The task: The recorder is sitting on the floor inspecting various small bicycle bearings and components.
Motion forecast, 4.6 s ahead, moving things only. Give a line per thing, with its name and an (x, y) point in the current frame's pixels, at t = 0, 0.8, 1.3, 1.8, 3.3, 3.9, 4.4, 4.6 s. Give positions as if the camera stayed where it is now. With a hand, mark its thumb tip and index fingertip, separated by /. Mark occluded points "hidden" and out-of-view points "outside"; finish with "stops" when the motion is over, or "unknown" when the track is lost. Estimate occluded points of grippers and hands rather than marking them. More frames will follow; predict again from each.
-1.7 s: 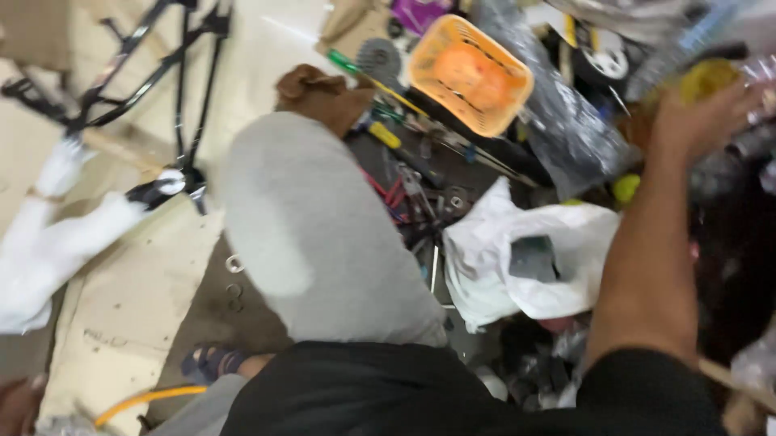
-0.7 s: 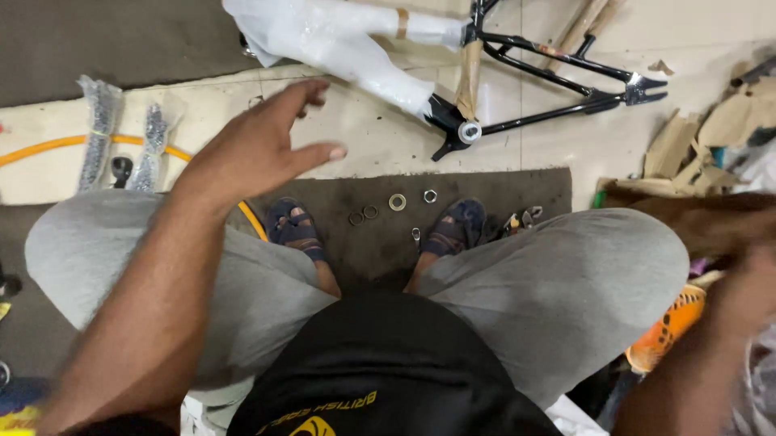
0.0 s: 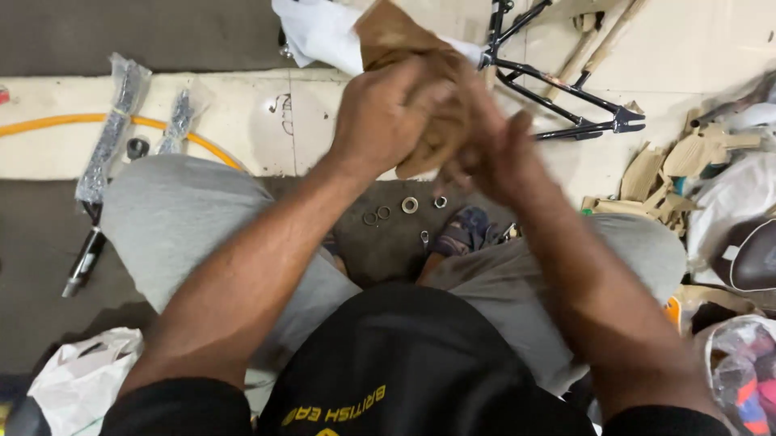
brown cloth rag: (415, 85) (441, 128) (443, 106) (601, 117) (497, 182) stops
left hand: (437, 73)/(433, 59) (449, 85)/(459, 69) (453, 73)/(459, 57) (320, 101)/(259, 40) (217, 287)/(217, 280) (235, 273)/(232, 266) (229, 262)/(232, 254) (228, 262)/(223, 250)
right hand: (520, 133)/(456, 64) (545, 118)/(461, 70) (461, 136)/(470, 77) (592, 161)/(591, 144) (523, 130)/(531, 116) stops

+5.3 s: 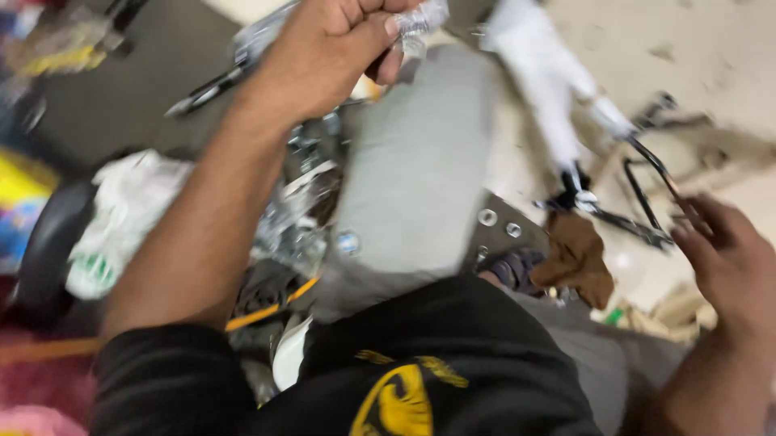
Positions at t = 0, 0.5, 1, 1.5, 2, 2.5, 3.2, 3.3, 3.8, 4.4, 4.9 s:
small clear plastic packet: (418, 22) (588, 195) (596, 190) (618, 188) (612, 183) (627, 188) (604, 202) (605, 199) (606, 198) (599, 202) (596, 208)
bunch of small steel bearing balls: (415, 36) (588, 195) (596, 191) (613, 193) (609, 185) (606, 193) (601, 205) (602, 201) (599, 202) (597, 202) (594, 209)
left hand: (401, 28)/(432, 15) (608, 177)/(609, 166) (597, 181)/(594, 179) (619, 185)/(623, 175) (605, 177)/(603, 175) (615, 194)/(612, 192) (616, 193)/(616, 192) (611, 187)/(611, 186) (608, 188)/(607, 183) (606, 197)/(597, 191) (602, 191)/(594, 193)
right hand: (679, 231)/(689, 204) (586, 205)/(586, 182) (605, 202)/(597, 198) (610, 206)/(607, 199) (619, 194)/(627, 188) (600, 201)/(633, 192) (615, 202)/(610, 200) (617, 199)/(611, 198) (606, 198)/(620, 193) (605, 202)/(619, 200) (618, 206)/(631, 209)

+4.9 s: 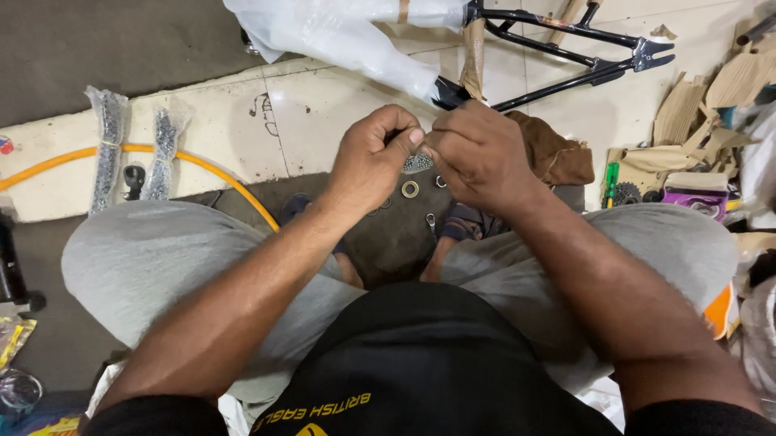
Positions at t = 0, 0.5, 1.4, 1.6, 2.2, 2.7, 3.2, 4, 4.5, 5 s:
small clear plastic packet: (418, 160) (411, 147) (421, 147) (420, 142) (426, 123) (413, 113) (426, 157) (396, 127) (384, 126) (379, 127)
bunch of small steel bearing balls: (417, 162) hidden hidden hidden hidden hidden (426, 158) (399, 129) (386, 132) (386, 133)
left hand: (420, 133)/(418, 140) (434, 163)/(427, 160) (446, 159)/(443, 150) (442, 148)/(434, 146) (425, 128)/(438, 124) (421, 118)/(443, 101) (421, 143)/(454, 131) (307, 87)/(380, 45) (306, 91)/(378, 49) (305, 90)/(374, 51)
right hand: (424, 149)/(433, 146) (418, 148)/(425, 138) (433, 137)/(435, 133) (432, 136)/(433, 132) (678, 18)/(682, 1) (587, 32)/(602, 9) (445, 150)/(399, 138) (399, 148)/(388, 114) (391, 135)/(385, 117) (383, 146)/(377, 120)

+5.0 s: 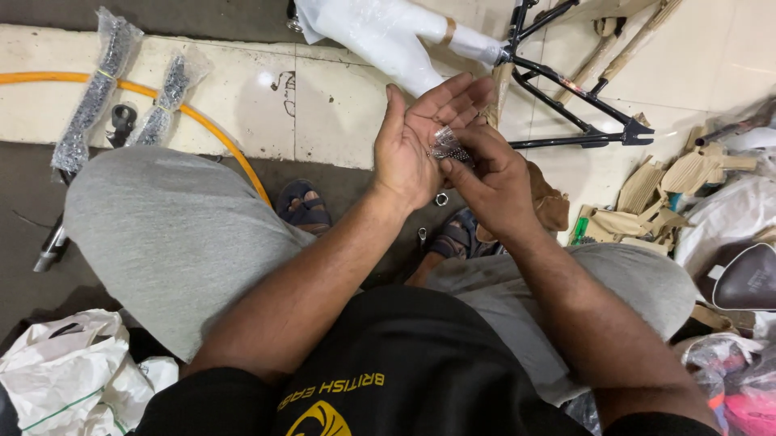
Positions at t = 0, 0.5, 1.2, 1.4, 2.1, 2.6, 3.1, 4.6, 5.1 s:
small clear plastic packet: (447, 145) (445, 144) (448, 143) (449, 144) (451, 146) (455, 145) (472, 154) (461, 149) hidden
bunch of small steel bearing balls: (452, 153) (441, 153) (437, 150) (435, 151) (433, 150) (431, 150) (432, 151) (403, 115) (393, 89)
left hand: (386, 89)/(468, 77) (387, 89)/(468, 80) (389, 90)/(470, 80) (390, 90)/(471, 82) (390, 91)/(471, 83) (392, 90)/(473, 84) (391, 88)/(476, 83) (350, 53)/(429, 41) (337, 25)/outside
right hand: (445, 163)/(448, 138) (448, 163)/(448, 136) (447, 165)/(452, 134) (445, 168)/(451, 135) (447, 165)/(452, 138) (452, 162)/(453, 141) (475, 157)/(471, 148) (463, 142)/(462, 136) (391, 132)/(394, 133)

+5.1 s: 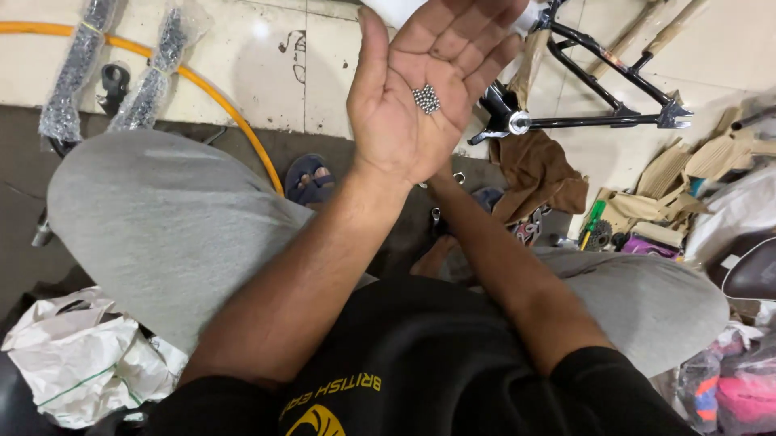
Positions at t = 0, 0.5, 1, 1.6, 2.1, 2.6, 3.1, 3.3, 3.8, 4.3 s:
bunch of small steel bearing balls: (426, 99) (462, 125) (486, 148) (478, 151) (477, 170) (478, 169) (478, 173) stops
metal bearing race ring: hidden hidden hidden (548, 150) (508, 170) (503, 170) (516, 148) (514, 141) (513, 143) (511, 148)
left hand: (364, 17)/outside (409, 36)/(518, 16) (438, 52)/(559, 49) (441, 69)/(545, 62) (439, 85)/(545, 78) (441, 86)/(545, 81) (482, 107)/(542, 96) (498, 121)/(542, 95) (492, 115)/(541, 98) (497, 122)/(537, 98)
right hand: (409, 120)/(412, 120) (416, 90)/(437, 95) (454, 86)/(518, 93) (544, 179)/(562, 134) (503, 188)/(518, 151) (497, 189)/(504, 156) (507, 172)/(525, 126) (506, 164)/(528, 121) (503, 165)/(532, 122) (502, 170)/(531, 128)

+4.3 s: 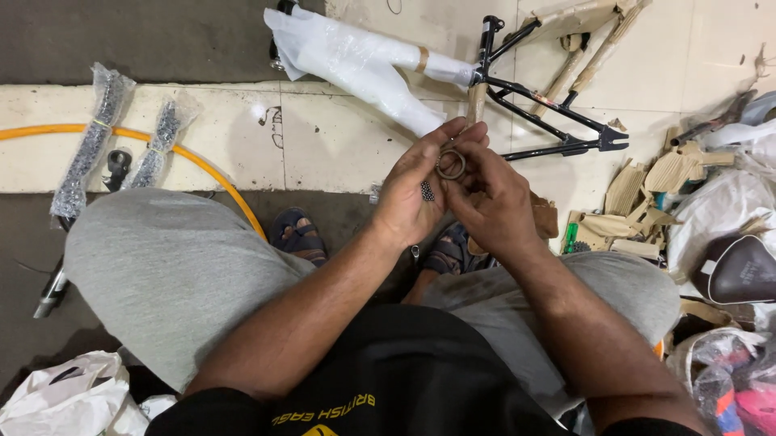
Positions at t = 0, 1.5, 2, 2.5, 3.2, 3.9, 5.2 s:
metal bearing race ring: (450, 163) (451, 182) (448, 182) (443, 186) (456, 159) (449, 164) (449, 178)
left hand: (433, 143)/(464, 123) (362, 120)/(458, 104) (366, 122)/(460, 103) (369, 125)/(460, 106) (422, 140)/(464, 118) (431, 144)/(461, 125) (378, 125)/(459, 108)
right hand: (447, 182)/(461, 144) (447, 201)/(445, 167) (447, 199)/(443, 166) (441, 201)/(436, 172) (449, 180)/(459, 140) (442, 181)/(453, 145) (450, 194)/(443, 165)

